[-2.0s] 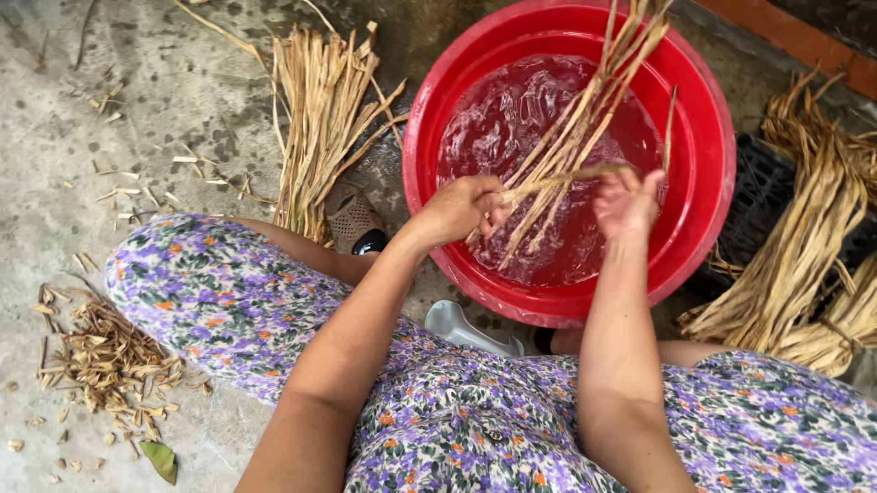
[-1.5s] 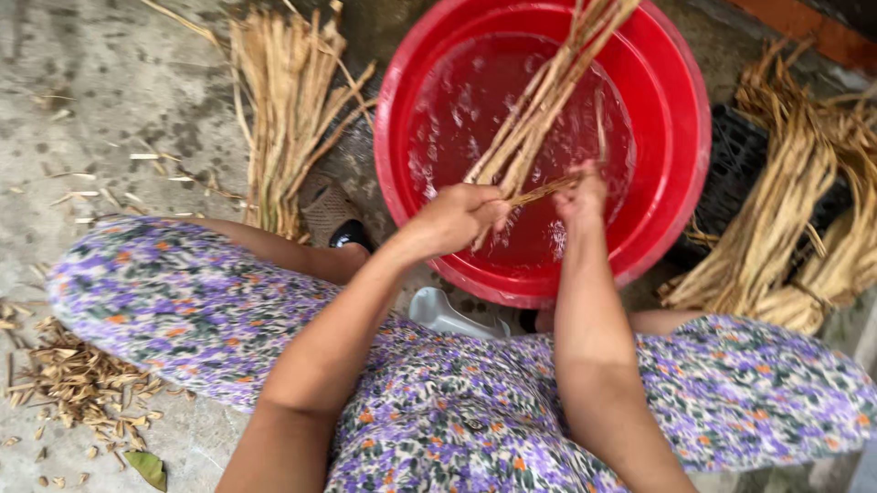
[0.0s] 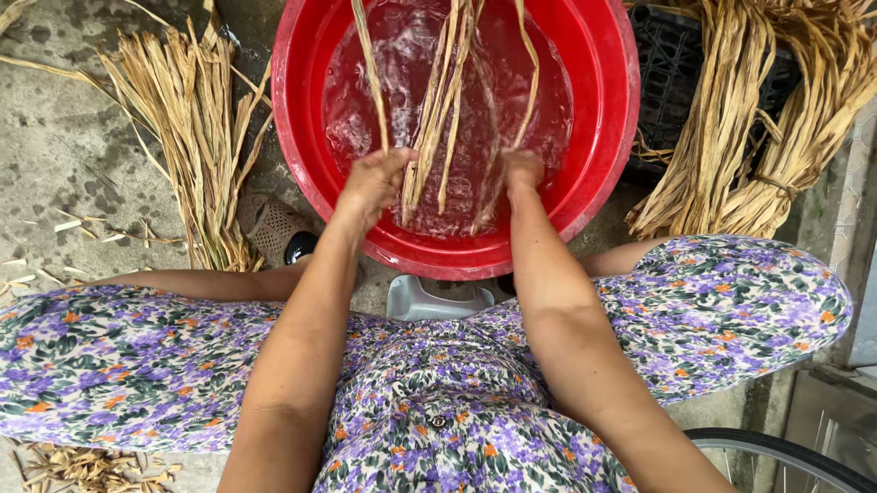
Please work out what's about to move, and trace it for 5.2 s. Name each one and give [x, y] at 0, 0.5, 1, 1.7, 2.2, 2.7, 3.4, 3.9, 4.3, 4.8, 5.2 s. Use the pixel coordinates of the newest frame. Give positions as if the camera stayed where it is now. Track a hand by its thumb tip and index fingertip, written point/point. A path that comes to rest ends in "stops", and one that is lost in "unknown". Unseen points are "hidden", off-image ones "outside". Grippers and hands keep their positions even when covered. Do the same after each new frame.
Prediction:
bunch of dried water hyacinth stalks: [445, 89] [443, 83] [437, 76] [444, 95] [456, 78] [437, 102] [428, 94] [433, 106] [425, 98] [422, 111] [431, 98]
left hand: [405, 154]/[412, 160] [423, 161]/[429, 159] [418, 167]/[425, 177] [409, 178]/[416, 200] [265, 139]/[282, 152] [417, 169]/[420, 171] [422, 177]/[423, 172] [410, 193]/[411, 191] [415, 170]/[408, 164] [404, 156]/[405, 154] [409, 170]/[412, 186]
right hand: [488, 142]/[492, 138] [421, 129]/[415, 134] [430, 132]/[418, 139] [504, 99]/[488, 102] [634, 43]/[607, 40] [471, 149]/[469, 157] [434, 139]/[426, 154] [503, 97]/[475, 115] [493, 81]/[452, 87] [438, 93]/[438, 86] [469, 95]/[458, 101]

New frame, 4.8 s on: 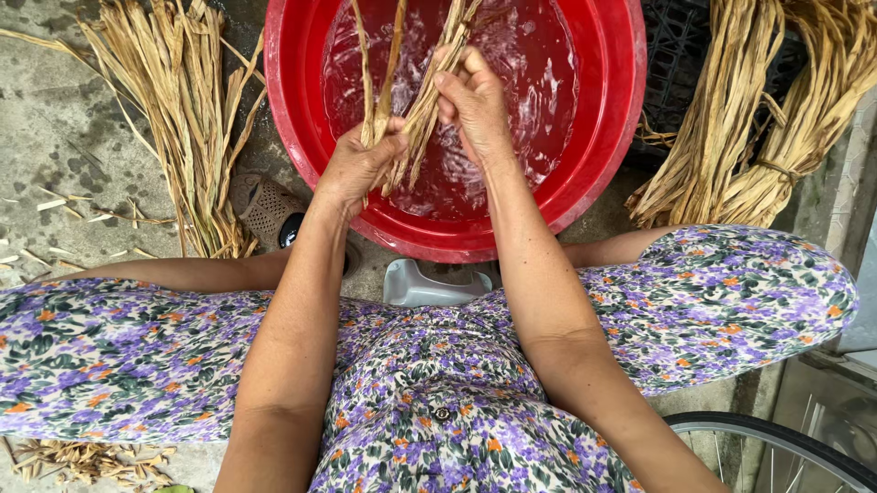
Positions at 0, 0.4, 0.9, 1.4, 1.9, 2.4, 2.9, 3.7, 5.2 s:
bunch of dried water hyacinth stalks: [425, 89] [434, 76] [433, 85] [218, 43] [399, 73] [437, 74] [417, 72] [408, 82] [405, 74]
left hand: [405, 137]/[406, 134] [411, 151]/[414, 168] [402, 164]/[407, 172] [262, 95]/[269, 87] [387, 137]/[398, 136] [437, 165]/[444, 179] [415, 154]/[412, 176] [418, 152]/[423, 160] [407, 155]/[409, 162]
right hand: [442, 70]/[442, 63] [473, 73]/[461, 80] [471, 79]/[458, 86] [545, 89]/[529, 96] [476, 133]/[472, 129] [474, 112]/[463, 115] [459, 85]/[444, 94] [438, 101]/[420, 106] [410, 130]/[406, 137]

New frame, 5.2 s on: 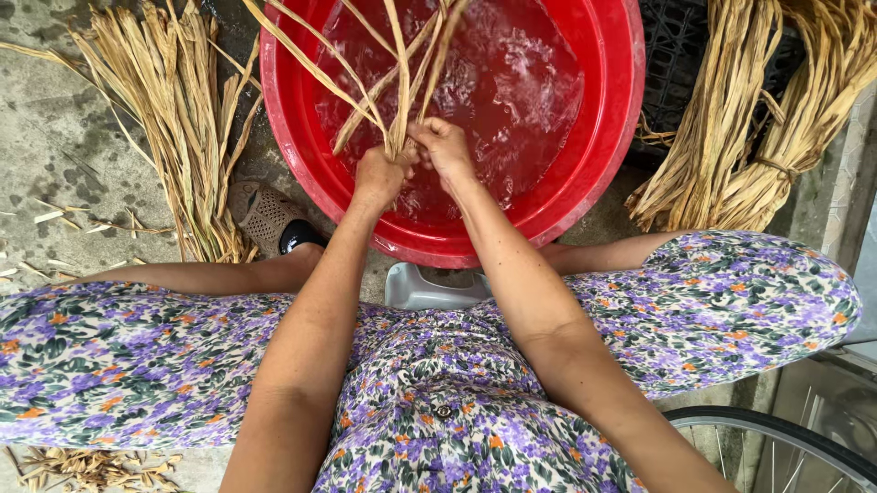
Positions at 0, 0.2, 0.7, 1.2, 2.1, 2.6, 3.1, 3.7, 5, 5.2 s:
bunch of dried water hyacinth stalks: [407, 68] [426, 69] [416, 65] [280, 51] [398, 73] [422, 76] [402, 72] [260, 43] [414, 76] [422, 67]
left hand: [411, 150]/[413, 157] [426, 155]/[428, 170] [412, 153]/[419, 164] [313, 105]/[325, 113] [396, 153]/[402, 151] [420, 155]/[419, 158] [386, 149]/[392, 155] [302, 79]/[309, 74] [413, 149]/[408, 142] [408, 152]/[409, 142]
right hand: [413, 125]/[410, 132] [454, 110]/[448, 112] [445, 88]/[433, 93] [597, 40]/[580, 38] [451, 123]/[443, 125] [464, 98]/[451, 104] [463, 73]/[446, 79] [520, 65]/[498, 69] [464, 85]/[460, 86] [555, 47]/[543, 46]

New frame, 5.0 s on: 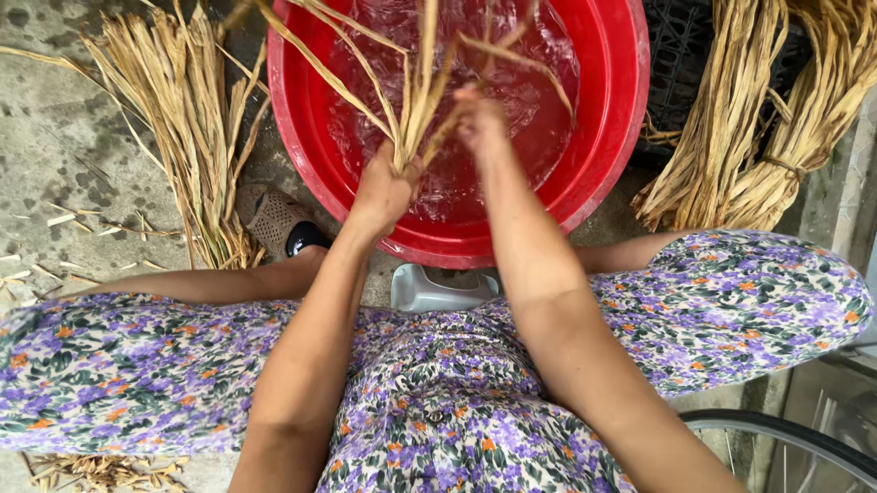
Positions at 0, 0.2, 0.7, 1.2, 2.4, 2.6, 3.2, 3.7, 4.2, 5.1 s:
bunch of dried water hyacinth stalks: [418, 82] [426, 74] [440, 56] [427, 44] [420, 141] [425, 75] [402, 27] [409, 38] [445, 48] [475, 89]
left hand: [416, 156]/[412, 149] [412, 160]/[413, 150] [430, 142]/[432, 162] [413, 134]/[420, 154] [323, 255]/[331, 268] [397, 195]/[396, 212] [402, 133]/[385, 124] [443, 109]/[437, 127] [454, 117]/[443, 144] [373, 48]/[383, 50]
right hand: [468, 90]/[464, 91] [560, 51]/[548, 50] [430, 97]/[413, 120] [533, 38]/[492, 63] [619, 30]/[582, 28] [547, 40]/[511, 51] [464, 110]/[466, 104] [469, 111]/[459, 113] [462, 126]/[459, 137] [582, 122]/[568, 121]

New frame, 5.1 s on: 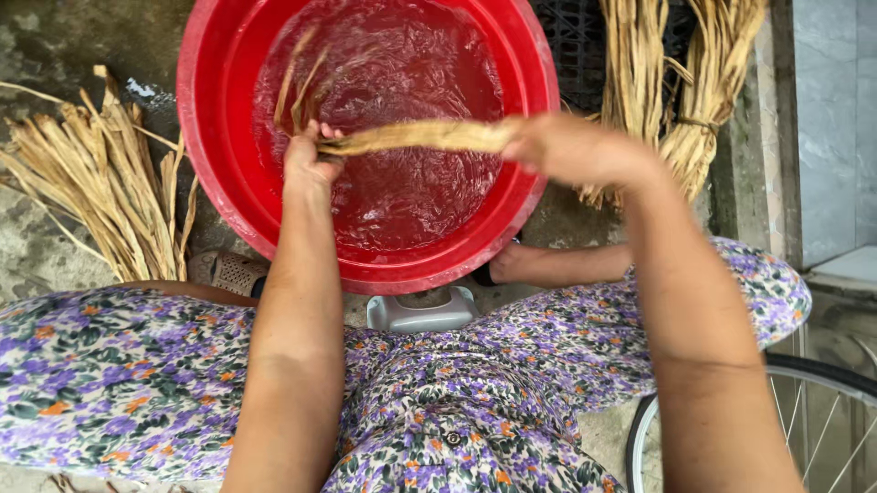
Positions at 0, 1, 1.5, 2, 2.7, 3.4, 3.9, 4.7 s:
bunch of dried water hyacinth stalks: [411, 136] [654, 82] hidden hidden hidden hidden hidden hidden
bunch of dried water hyacinth stalks: hidden hidden hidden hidden [133, 211] [125, 211] outside [161, 185]
left hand: [306, 114]/[316, 114] [330, 106]/[341, 99] [252, 67]/[268, 60] unknown
right hand: [515, 153]/[503, 151] [646, 143]/[657, 132] [682, 74]/[687, 48] [552, 107]/[526, 65] [548, 82]/[534, 43] [546, 78]/[529, 34] [541, 84]/[525, 41] [253, 232]/[115, 120]

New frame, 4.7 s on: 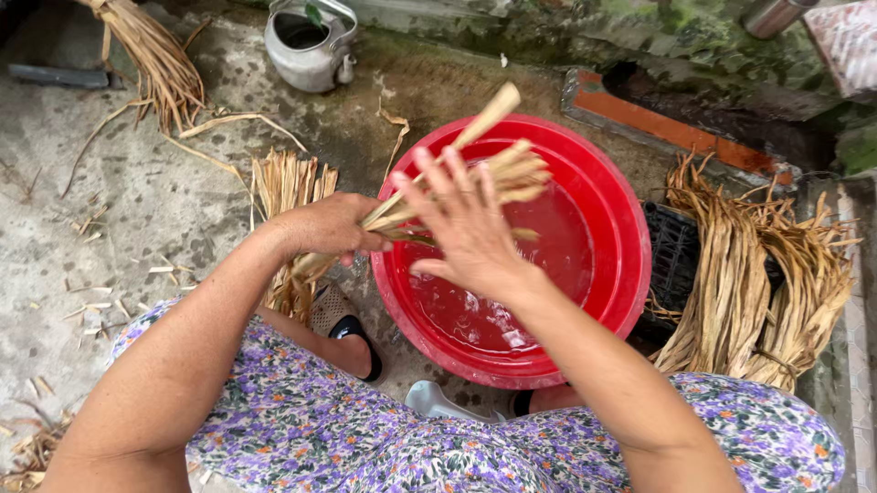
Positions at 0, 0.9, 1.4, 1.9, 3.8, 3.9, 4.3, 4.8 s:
bunch of dried water hyacinth stalks: [384, 219] [576, 192] [502, 224] [537, 225] [564, 192] [542, 200] [515, 211] [504, 207]
left hand: [385, 246]/[386, 229] [281, 223]/[273, 201] [420, 247]/[421, 230] [507, 280]/[489, 261] [562, 213]/[558, 211] [536, 227]/[535, 237] [494, 256]/[465, 247] [485, 258]/[471, 255]
right hand: [420, 270]/[411, 177] [565, 202]/[575, 195] [486, 269]/[524, 254] [507, 265]/[521, 263] unknown

